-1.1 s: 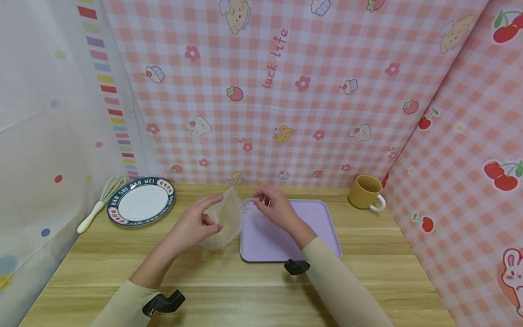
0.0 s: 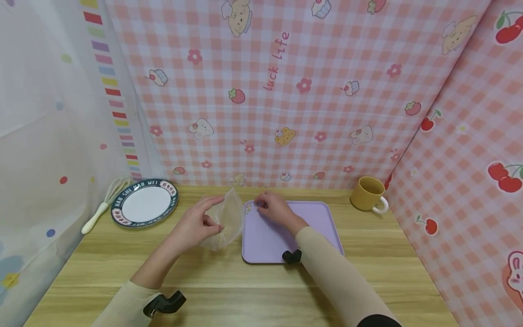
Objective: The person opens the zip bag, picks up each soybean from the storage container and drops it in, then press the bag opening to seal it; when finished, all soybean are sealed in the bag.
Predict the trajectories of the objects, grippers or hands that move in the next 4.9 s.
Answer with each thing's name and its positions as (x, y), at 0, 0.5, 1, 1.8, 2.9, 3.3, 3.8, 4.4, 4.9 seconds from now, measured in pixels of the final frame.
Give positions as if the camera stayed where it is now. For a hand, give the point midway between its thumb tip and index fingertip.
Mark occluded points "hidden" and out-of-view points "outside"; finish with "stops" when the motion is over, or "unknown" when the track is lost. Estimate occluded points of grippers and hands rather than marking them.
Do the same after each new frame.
soybean: hidden hidden hidden (254, 212) (237, 209) (233, 208) hidden hidden hidden
right hand: (255, 205) (255, 206) (254, 207) (252, 208) (237, 206) (232, 207) (234, 205) (250, 200) (250, 208)

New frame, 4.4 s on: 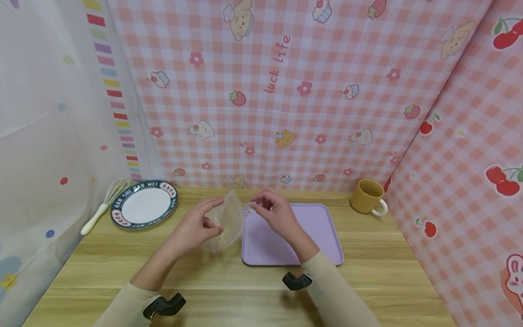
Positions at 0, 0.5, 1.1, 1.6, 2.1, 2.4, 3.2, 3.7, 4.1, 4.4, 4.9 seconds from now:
soybean: hidden hidden hidden hidden (247, 215) (248, 214) (247, 208) (235, 212) (231, 213) hidden hidden
right hand: (251, 202) (250, 210) (247, 213) (246, 214) (247, 214) (247, 212) (247, 206) (235, 211) (232, 212) (231, 210) (240, 206)

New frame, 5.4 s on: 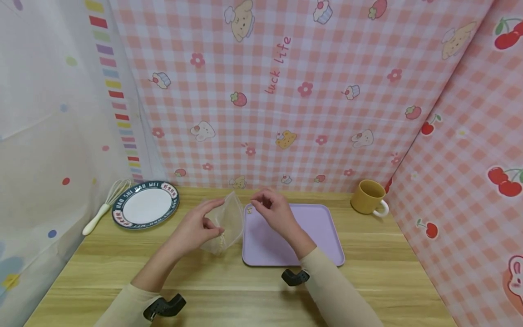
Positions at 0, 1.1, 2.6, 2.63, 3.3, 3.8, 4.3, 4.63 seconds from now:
soybean: hidden hidden (249, 214) (249, 214) (252, 208) (250, 206) (238, 209) (234, 211)
right hand: (251, 200) (250, 211) (250, 213) (250, 213) (252, 207) (250, 205) (239, 208) (235, 210)

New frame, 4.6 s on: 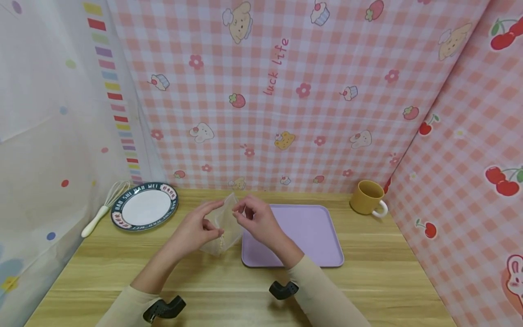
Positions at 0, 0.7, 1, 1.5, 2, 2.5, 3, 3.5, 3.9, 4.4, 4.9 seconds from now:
soybean: hidden hidden hidden hidden hidden hidden (248, 217) (254, 207) (253, 206) (241, 210) (235, 212)
right hand: (234, 211) (241, 206) (253, 200) (252, 207) (248, 212) (246, 212) (247, 216) (253, 206) (253, 204) (243, 209) (235, 211)

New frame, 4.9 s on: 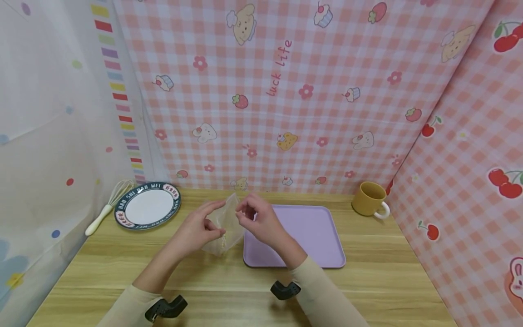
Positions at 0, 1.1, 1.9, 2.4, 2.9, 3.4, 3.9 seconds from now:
right hand: (237, 211) (252, 201) (251, 212) (250, 212) (250, 213) (250, 212) (249, 204)

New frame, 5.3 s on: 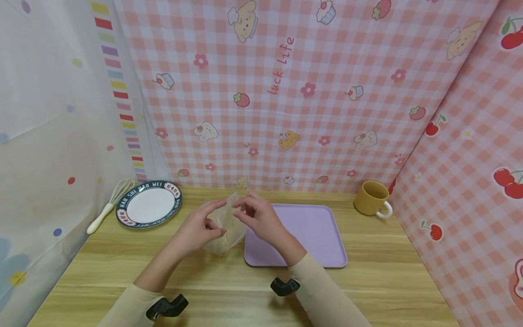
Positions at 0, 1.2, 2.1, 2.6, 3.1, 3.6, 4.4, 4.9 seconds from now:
soybean: hidden hidden (254, 210) (254, 210) (255, 208) (253, 206) (249, 204) (237, 212)
right hand: (234, 209) (255, 205) (253, 208) (253, 208) (254, 207) (252, 205) (249, 203) (237, 211)

